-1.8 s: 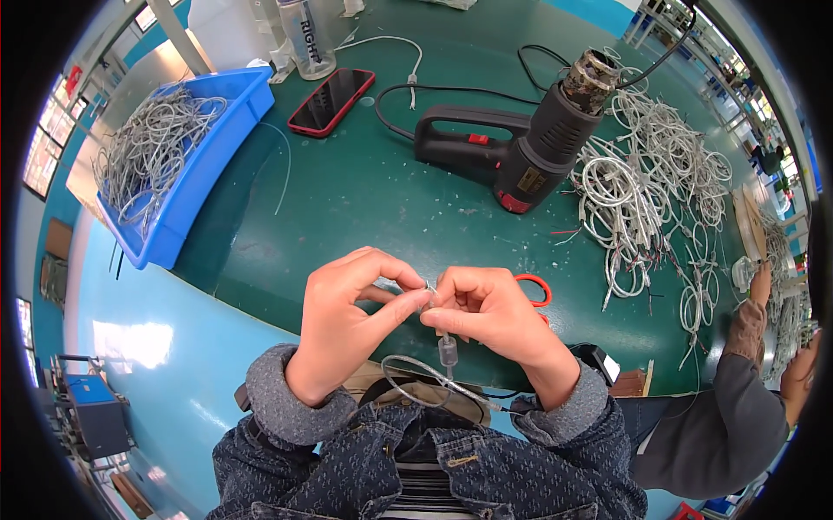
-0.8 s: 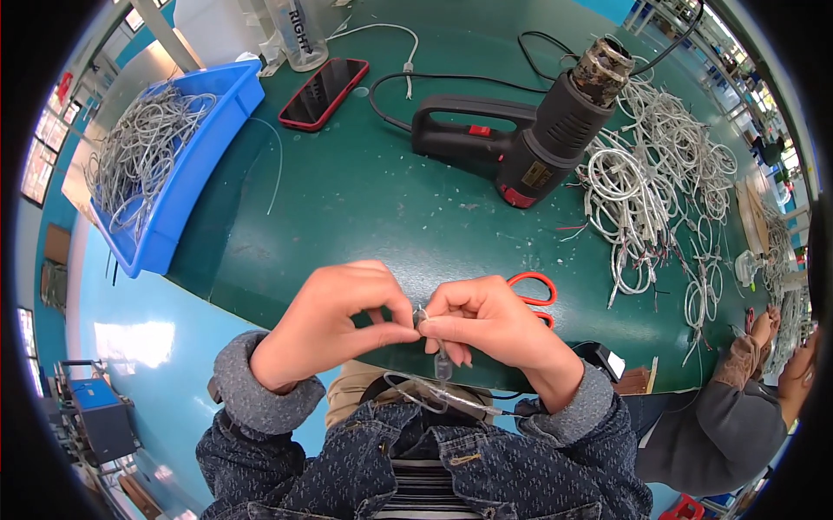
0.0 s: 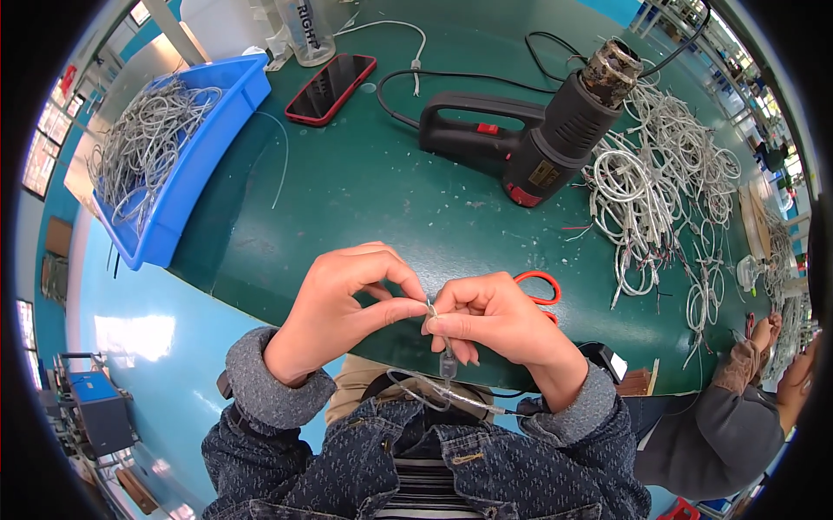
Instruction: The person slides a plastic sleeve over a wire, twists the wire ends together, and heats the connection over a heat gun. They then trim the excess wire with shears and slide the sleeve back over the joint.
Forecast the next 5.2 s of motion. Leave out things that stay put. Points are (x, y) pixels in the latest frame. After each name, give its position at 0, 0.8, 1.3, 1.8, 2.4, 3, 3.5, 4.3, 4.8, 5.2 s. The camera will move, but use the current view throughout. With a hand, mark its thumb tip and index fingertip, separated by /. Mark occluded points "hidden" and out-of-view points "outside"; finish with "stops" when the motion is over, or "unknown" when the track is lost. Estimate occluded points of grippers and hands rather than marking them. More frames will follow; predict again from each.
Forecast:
gray cable with clear connectors: (448, 367) (467, 377) (457, 373) (460, 376) (465, 373) (467, 380) (462, 366) (464, 356) (455, 355) (458, 352)
left hand: (415, 311)/(410, 298) (439, 323)/(431, 310) (442, 317)/(430, 307) unknown
right hand: (430, 323)/(429, 332) (448, 316)/(451, 331) (446, 324)/(455, 330) (447, 327)/(453, 334) (445, 323)/(436, 337) (454, 324)/(441, 343) (446, 327)/(438, 328) (445, 314)/(441, 319) (455, 294)/(443, 307) (456, 289)/(441, 306)

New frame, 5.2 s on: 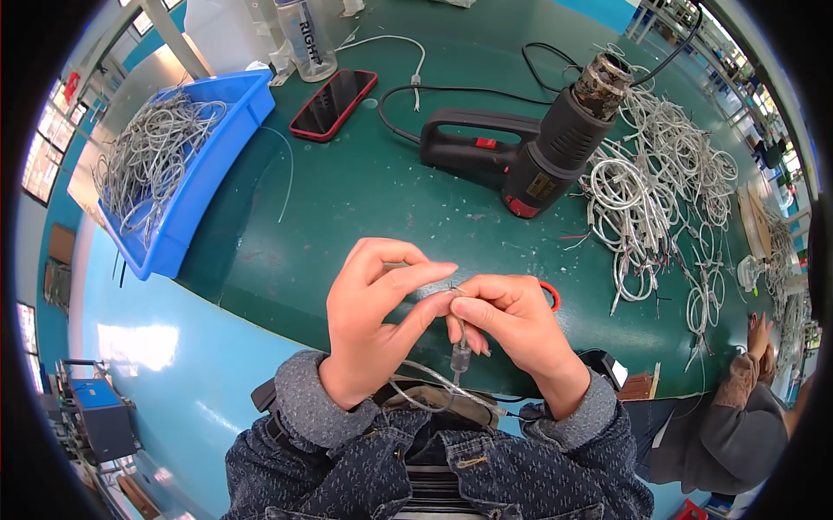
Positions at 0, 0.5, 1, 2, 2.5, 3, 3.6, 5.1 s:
left hand: (434, 294)/(437, 274) (435, 300)/(441, 286) (441, 299)/(428, 289) (445, 296)/(441, 278) (442, 300)/(436, 286) (439, 298)/(430, 293) (441, 300)/(442, 288) (418, 298)/(412, 287)
right hand: (457, 299)/(443, 315) (455, 303)/(442, 318) (450, 310)/(441, 323) (457, 304)/(452, 313) (453, 307)/(451, 316) (448, 310)/(452, 318) (453, 307)/(460, 313) (439, 316)/(425, 321)

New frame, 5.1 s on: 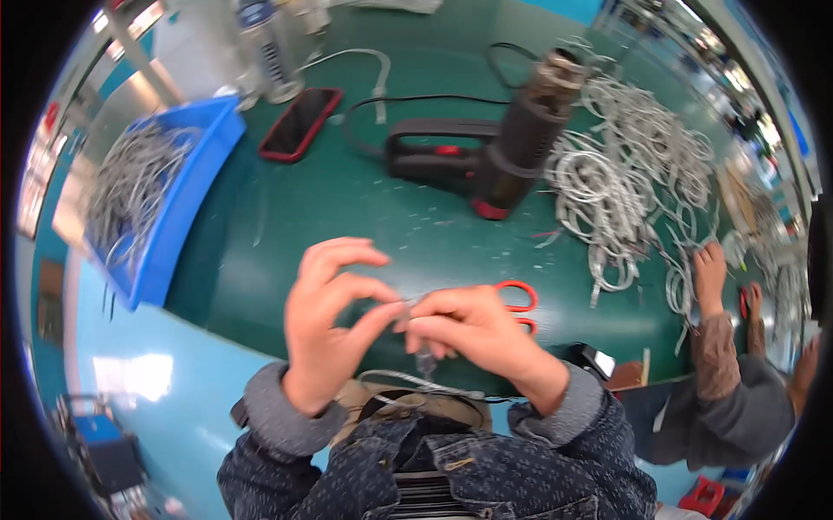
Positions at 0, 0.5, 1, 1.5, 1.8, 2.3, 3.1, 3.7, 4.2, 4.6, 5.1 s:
gray cable with clear connectors: (426, 364) (430, 355) (413, 358) (415, 353) (406, 355) (413, 347) (416, 344) (246, 361) (322, 320) (326, 322) (368, 324)
left hand: (390, 308)/(382, 298) (378, 297)/(364, 291) (369, 293)/(369, 286) (353, 276)/(351, 278) (358, 280)/(354, 285) (389, 276)/(382, 285) (413, 300)/(421, 287) (207, 307)/(227, 302) (347, 216)/(362, 226) (350, 232)/(367, 240) (410, 232)/(428, 240)
right hand: (412, 324)/(400, 329) (420, 309)/(410, 321) (391, 313)/(387, 321) (391, 315)/(398, 325) (386, 315)/(391, 323) (411, 305)/(408, 311) (425, 300)/(413, 306) (504, 305)/(485, 281) (432, 245)/(422, 234) (421, 233)/(419, 223) (485, 235)/(480, 228)

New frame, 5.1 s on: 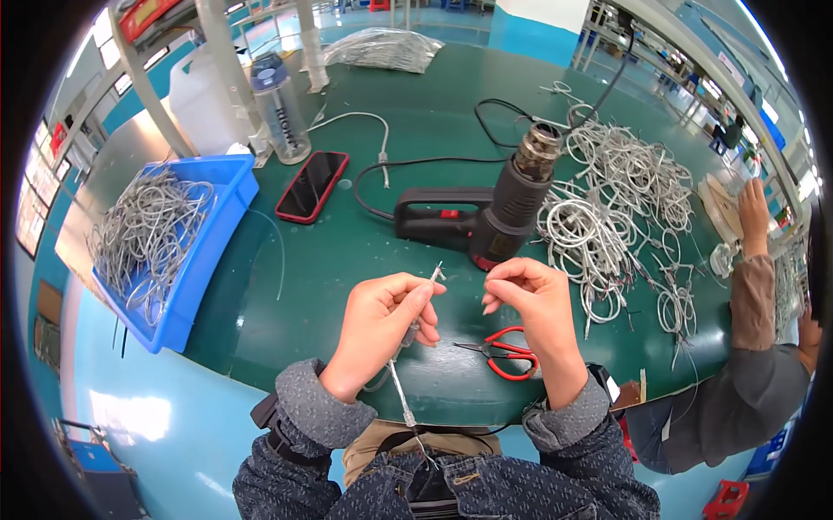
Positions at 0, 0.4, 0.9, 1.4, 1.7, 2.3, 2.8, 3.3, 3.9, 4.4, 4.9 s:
gray cable with clear connectors: (393, 367) (412, 370) (414, 376) (417, 380) (415, 380) (412, 383) (410, 382) (368, 341) (371, 350) (381, 365) (401, 370)
left hand: (427, 288)/(442, 293) (445, 302)/(456, 303) (448, 307)/(455, 307) (451, 311)/(457, 309) (448, 309)/(455, 307) (449, 313)/(455, 311) (445, 313)/(454, 311) (375, 282)/(386, 281) (385, 285)/(396, 283) (403, 296)/(415, 294) (427, 305)/(436, 301)
right hand: (489, 285)/(485, 280) (481, 288)/(478, 280) (478, 293)/(477, 288) (476, 295)/(475, 291) (474, 296)/(472, 290) (471, 300)/(468, 290) (471, 296)/(470, 289) (449, 297)/(448, 292) (429, 271)/(430, 267) (444, 296)/(441, 293) (461, 285)/(455, 281)

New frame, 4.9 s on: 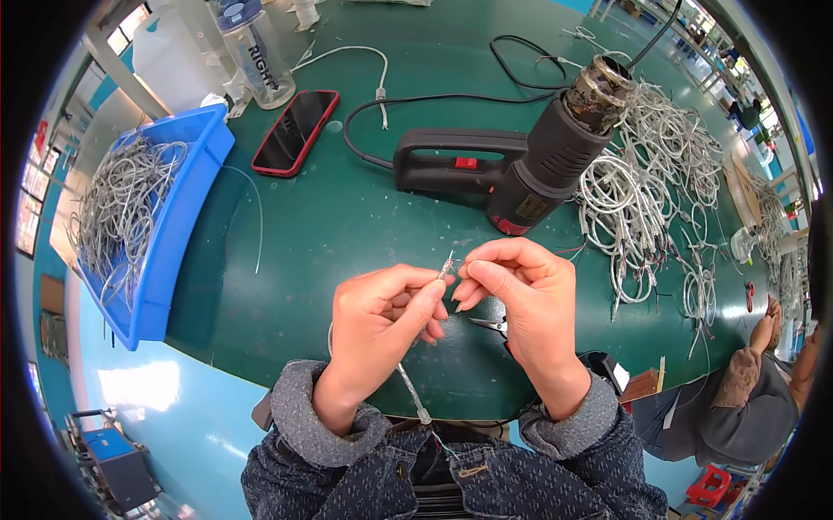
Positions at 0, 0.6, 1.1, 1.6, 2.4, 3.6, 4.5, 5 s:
gray cable with clear connectors: (401, 369) (402, 371) (403, 372) (404, 372) (364, 336) (379, 325) (378, 323) (393, 328)
right hand: (478, 264)/(470, 257) (475, 261)/(468, 258) (478, 260)/(468, 256) (478, 261)/(468, 258) (433, 258)/(437, 261) (411, 251)/(422, 255) (418, 251)/(426, 256) (426, 249)/(434, 252)

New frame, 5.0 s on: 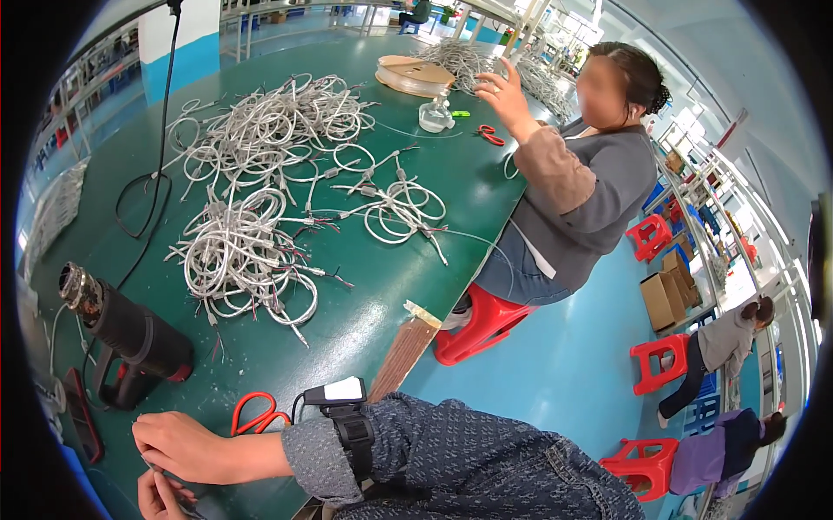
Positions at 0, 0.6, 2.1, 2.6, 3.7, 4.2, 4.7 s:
gray cable with clear connectors: (189, 507) outside outside outside (195, 516) stops
left hand: (156, 472)/(164, 469) (181, 490)/(188, 484) outside outside/(171, 512) (160, 483)/(153, 477) (166, 479)/(156, 474) (167, 479)/(156, 474)
right hand: (150, 451)/(155, 448) (169, 472)/(171, 469) (186, 430)/(176, 427) (187, 445)/(180, 443) (152, 457)/(148, 457) (152, 451)/(149, 454) (151, 450)/(148, 452)

